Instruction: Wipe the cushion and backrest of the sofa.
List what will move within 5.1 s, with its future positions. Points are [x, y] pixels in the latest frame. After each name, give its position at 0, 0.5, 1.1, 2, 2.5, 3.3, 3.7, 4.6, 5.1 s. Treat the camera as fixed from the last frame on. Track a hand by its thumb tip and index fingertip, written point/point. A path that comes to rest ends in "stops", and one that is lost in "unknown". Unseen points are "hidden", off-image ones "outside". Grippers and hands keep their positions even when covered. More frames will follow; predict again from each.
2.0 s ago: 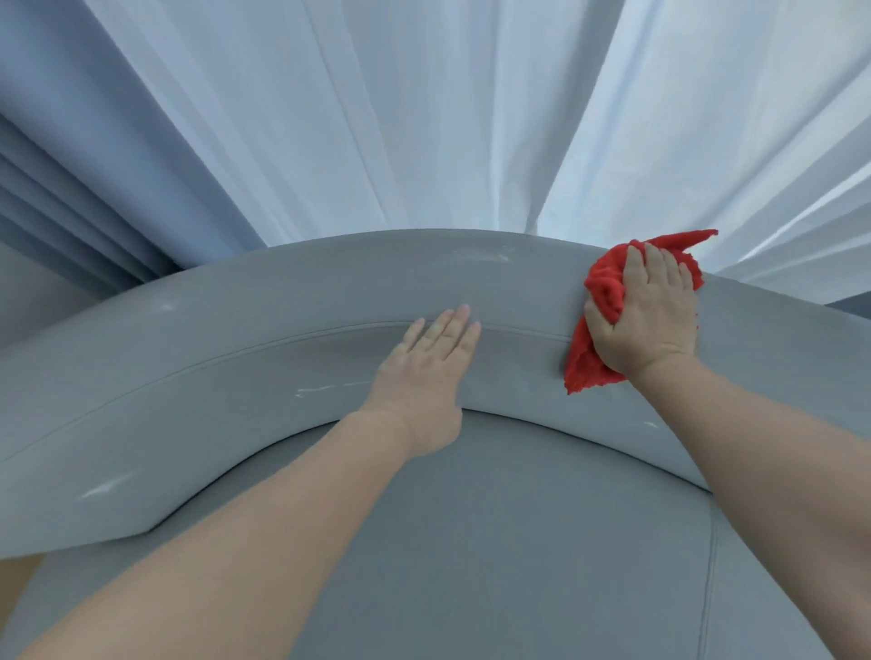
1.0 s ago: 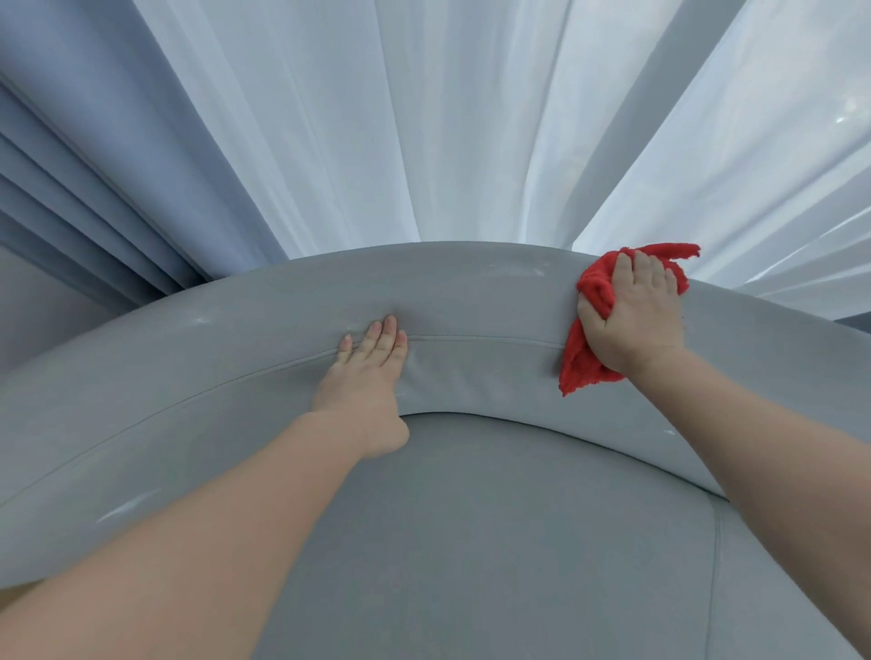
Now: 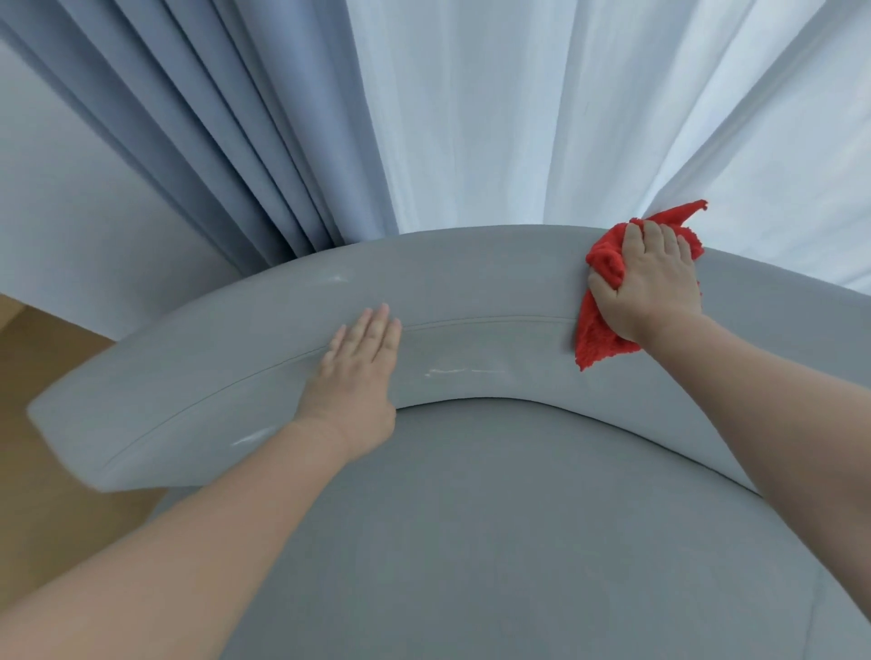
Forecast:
red cloth: [630, 280] [556, 274] [453, 276] [453, 275] [341, 293] [315, 304] [232, 337] outside hidden
left hand: [383, 386]/[396, 307] [356, 404]/[360, 316] [359, 406]/[362, 318] [212, 437]/[227, 349] [206, 433]/[230, 346] [122, 468]/[142, 397] [29, 564]/[58, 491] outside unknown
right hand: [594, 269]/[636, 227] [522, 264]/[567, 219] [411, 274]/[448, 222] [410, 270]/[453, 223] [296, 295]/[336, 248] [263, 298]/[310, 259] [181, 340]/[226, 288] outside unknown

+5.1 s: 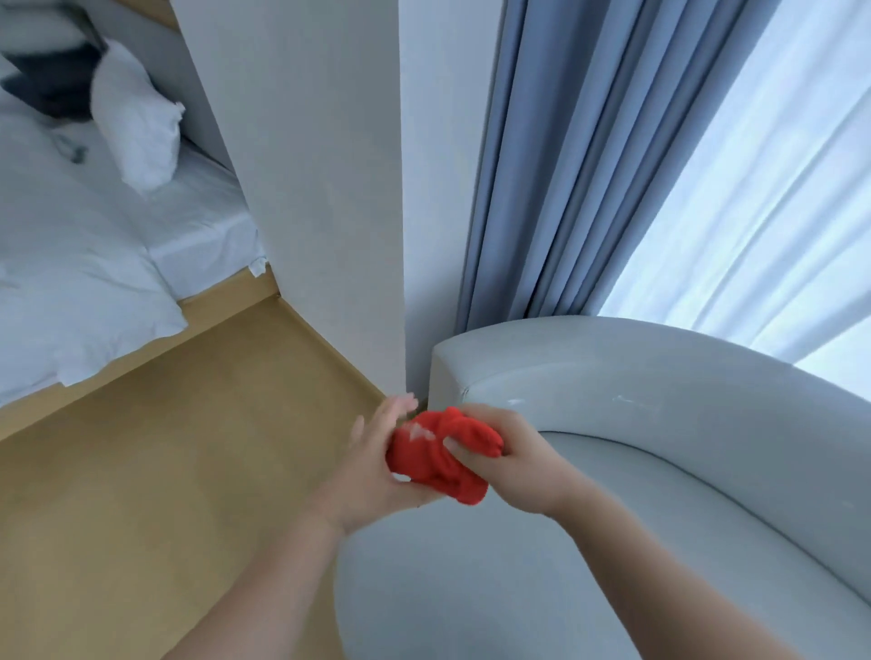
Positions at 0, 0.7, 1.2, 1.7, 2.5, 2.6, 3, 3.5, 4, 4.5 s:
red cloth: [444, 452] [635, 561] [494, 497] [407, 406] [448, 417] [447, 424] [448, 398] [440, 376] [462, 435] [509, 443]
left hand: [444, 492]/[424, 403] [589, 594]/[650, 559] [482, 494]/[498, 478] [337, 423]/[362, 406] [366, 473]/[381, 466] [368, 472]/[383, 466] [373, 465]/[389, 454] [375, 466]/[391, 455] [394, 499]/[407, 483] [469, 534]/[468, 510]
right hand: [445, 434]/[438, 441] [630, 550]/[629, 550] [518, 478]/[522, 419] [402, 428]/[404, 388] [437, 438]/[433, 420] [438, 443]/[435, 426] [442, 419]/[443, 412] [427, 403]/[426, 387] [460, 456]/[457, 451] [512, 469]/[493, 455]

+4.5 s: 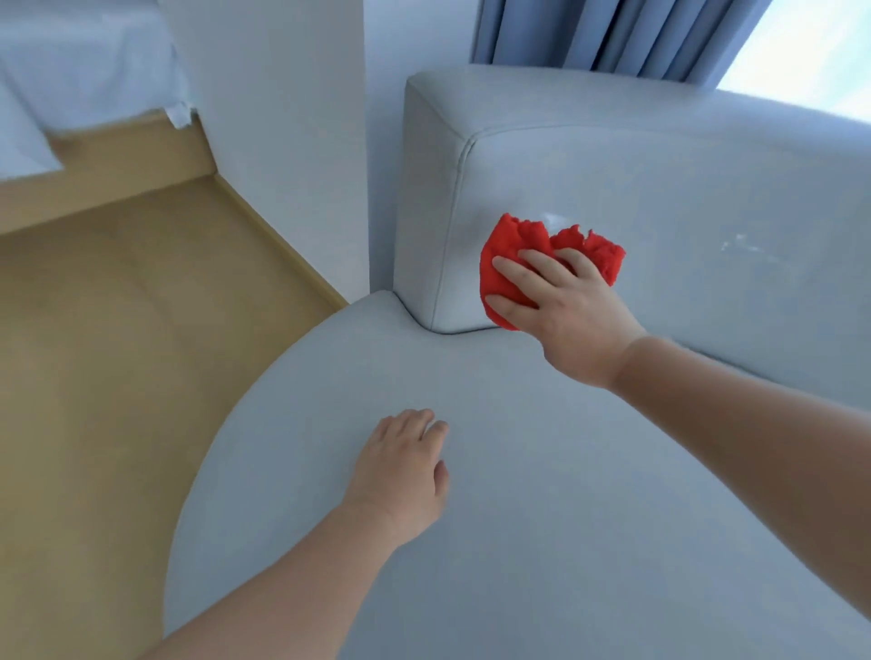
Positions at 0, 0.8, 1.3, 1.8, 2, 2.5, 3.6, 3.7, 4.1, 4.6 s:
red cloth: [543, 269] [507, 150] [466, 298] [535, 193] [585, 116] [523, 269] [602, 141] [601, 140] [588, 185] [560, 293]
left hand: [447, 448]/[447, 408] [465, 431]/[469, 377] [465, 432]/[471, 378] [465, 432]/[469, 378] [466, 431]/[469, 377] [464, 427]/[469, 378] [463, 421]/[468, 377] [466, 417]/[466, 380] [523, 395]/[529, 358] [524, 397]/[532, 359]
right hand: [546, 318]/[506, 302] [496, 194]/[466, 150] [485, 323]/[451, 320] [543, 217]/[502, 200] [585, 163]/[560, 90] [532, 307]/[498, 283] [585, 184]/[578, 117] [590, 183]/[581, 119] [593, 225]/[570, 176] [569, 313]/[544, 307]

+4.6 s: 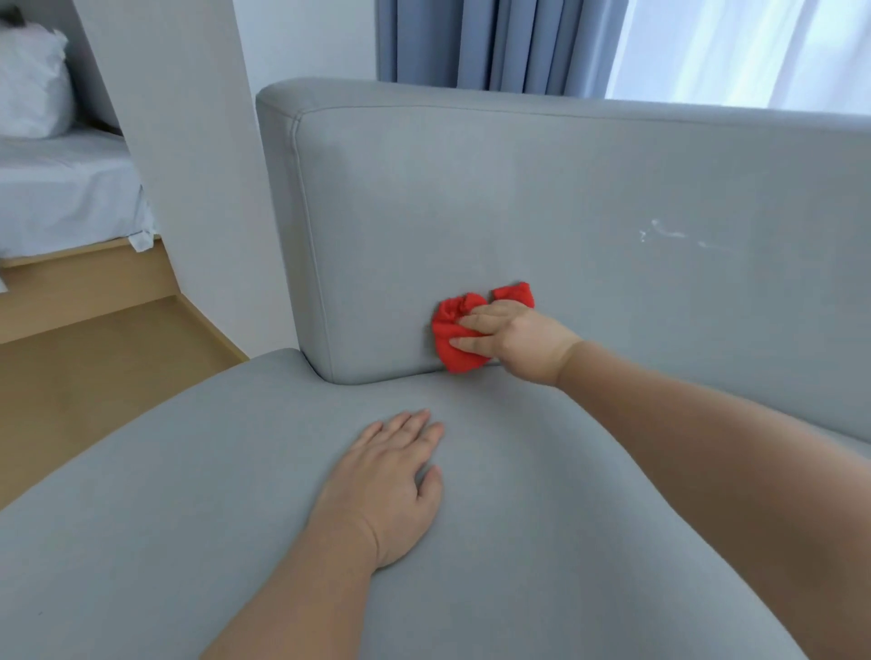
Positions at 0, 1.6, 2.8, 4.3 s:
red cloth: [479, 327] [625, 226] [582, 341] [786, 185]
left hand: [437, 455]/[446, 404] [478, 437]/[456, 425] [578, 475]/[575, 417] [579, 473]/[576, 413]
right hand: [496, 350]/[463, 345] [652, 250]/[606, 230] [580, 358]/[560, 352] [798, 213]/[759, 191]

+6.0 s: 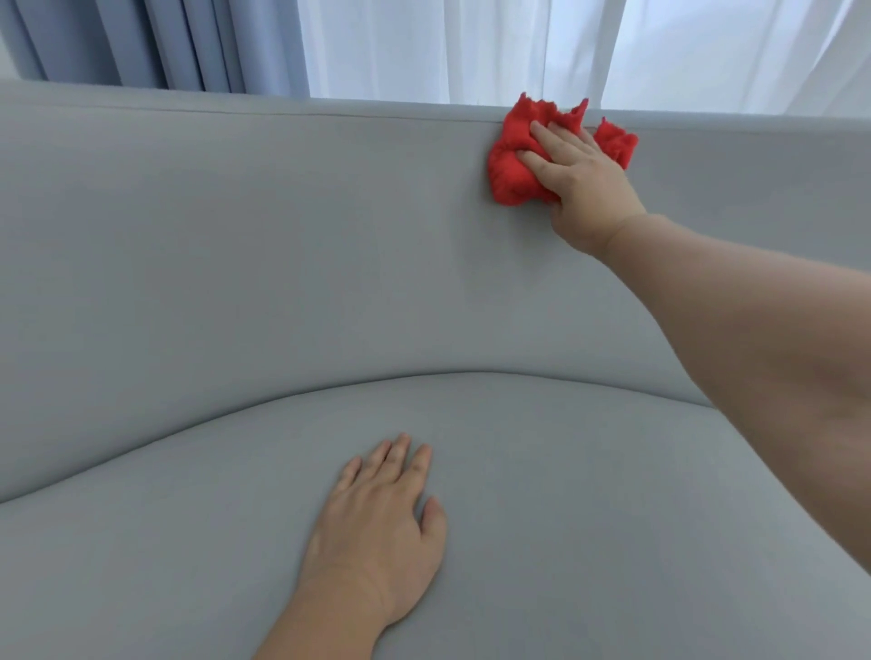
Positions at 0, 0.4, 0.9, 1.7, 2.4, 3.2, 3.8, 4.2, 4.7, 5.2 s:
red cloth: [551, 152] [544, 215] [552, 330] [607, 174] [638, 255] [696, 173] [691, 330] [818, 158] [805, 236] [836, 320]
left hand: [435, 485]/[427, 422] [429, 489]/[424, 425] [429, 487]/[423, 426] [572, 487]/[559, 428] [572, 485]/[565, 423] [670, 482]/[658, 426] [678, 488]/[669, 430] [674, 486]/[665, 429] stops
right hand: [564, 192]/[522, 152] [561, 255]/[521, 232] [554, 349]/[523, 330] [612, 220]/[578, 184] [669, 278]/[639, 268] [707, 225]/[666, 186] [707, 362]/[686, 356] [845, 187]/[791, 165] [815, 277]/[775, 256] outside/[845, 342]

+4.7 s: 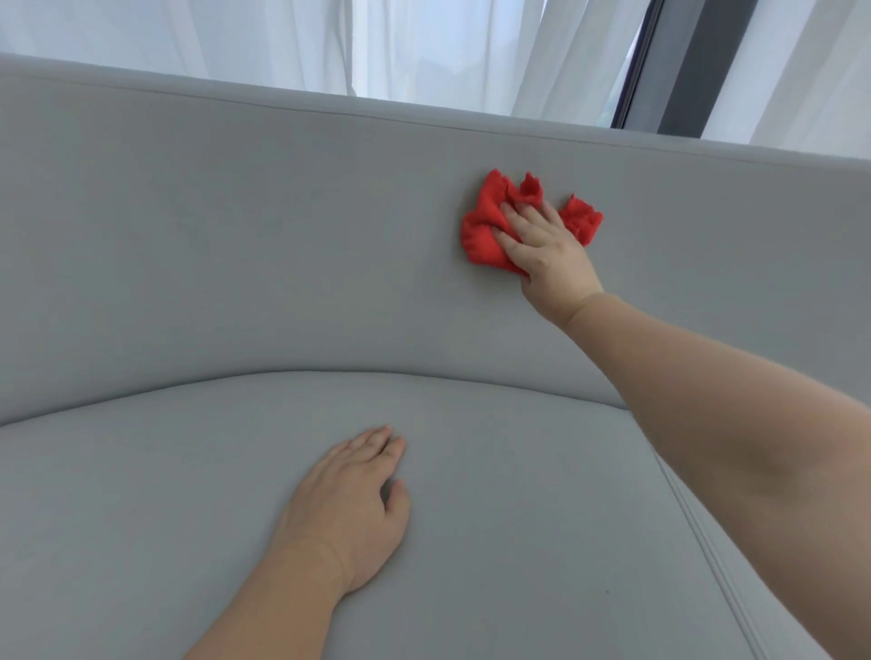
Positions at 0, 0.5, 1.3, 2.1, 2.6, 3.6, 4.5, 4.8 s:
red cloth: [520, 225] [553, 297] [647, 161] [585, 363] [746, 193] [672, 385] [840, 217] [843, 229]
left hand: [402, 464]/[406, 412] [403, 465]/[409, 413] [619, 481]/[610, 435] [631, 487]/[631, 437] [627, 486]/[627, 437] [722, 525]/[740, 485] [789, 515]/[770, 479] [793, 530]/[802, 488]
right hand: [531, 261]/[502, 243] [581, 319]/[560, 315] [653, 203]/[622, 142] [609, 400]/[593, 395] [776, 226]/[720, 205] [694, 411]/[672, 405] [861, 259]/[803, 224] [862, 278]/[808, 241]

